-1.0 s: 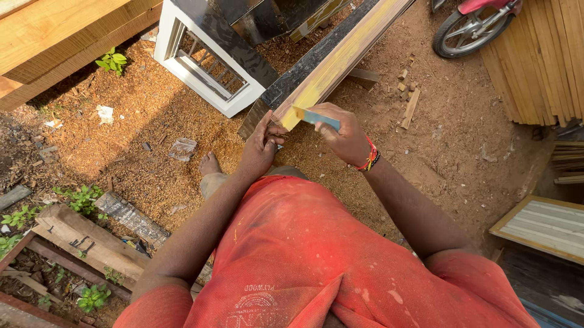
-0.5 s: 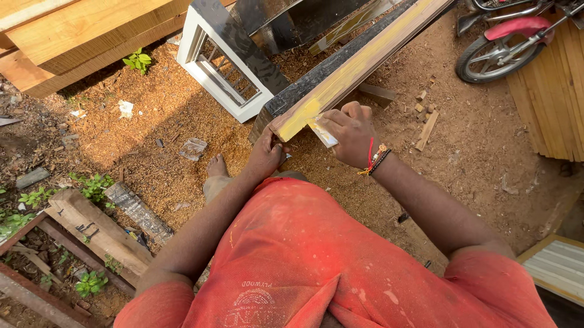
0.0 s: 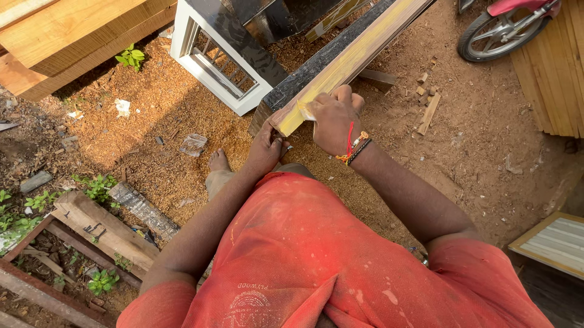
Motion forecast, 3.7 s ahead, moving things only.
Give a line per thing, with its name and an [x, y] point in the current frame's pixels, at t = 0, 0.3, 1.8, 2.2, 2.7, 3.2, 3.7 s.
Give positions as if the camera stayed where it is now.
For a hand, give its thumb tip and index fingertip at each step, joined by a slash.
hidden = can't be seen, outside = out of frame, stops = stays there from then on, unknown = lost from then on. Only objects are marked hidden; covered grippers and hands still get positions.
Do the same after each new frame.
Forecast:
flat metal putty scraper: [308, 112] [322, 122] [337, 101] [342, 67] [337, 90] [340, 86] [321, 100]
left hand: [279, 140]/[282, 116] [279, 141]/[281, 118] [280, 136]/[281, 123] [279, 135]/[278, 125] [276, 132]/[280, 123] [269, 136]/[273, 126] [272, 134]/[273, 126]
right hand: [320, 117]/[310, 110] [323, 125]/[311, 116] [347, 101]/[331, 82] [351, 71]/[348, 67] [341, 92]/[327, 87] [354, 85]/[342, 81] [337, 104]/[319, 98]

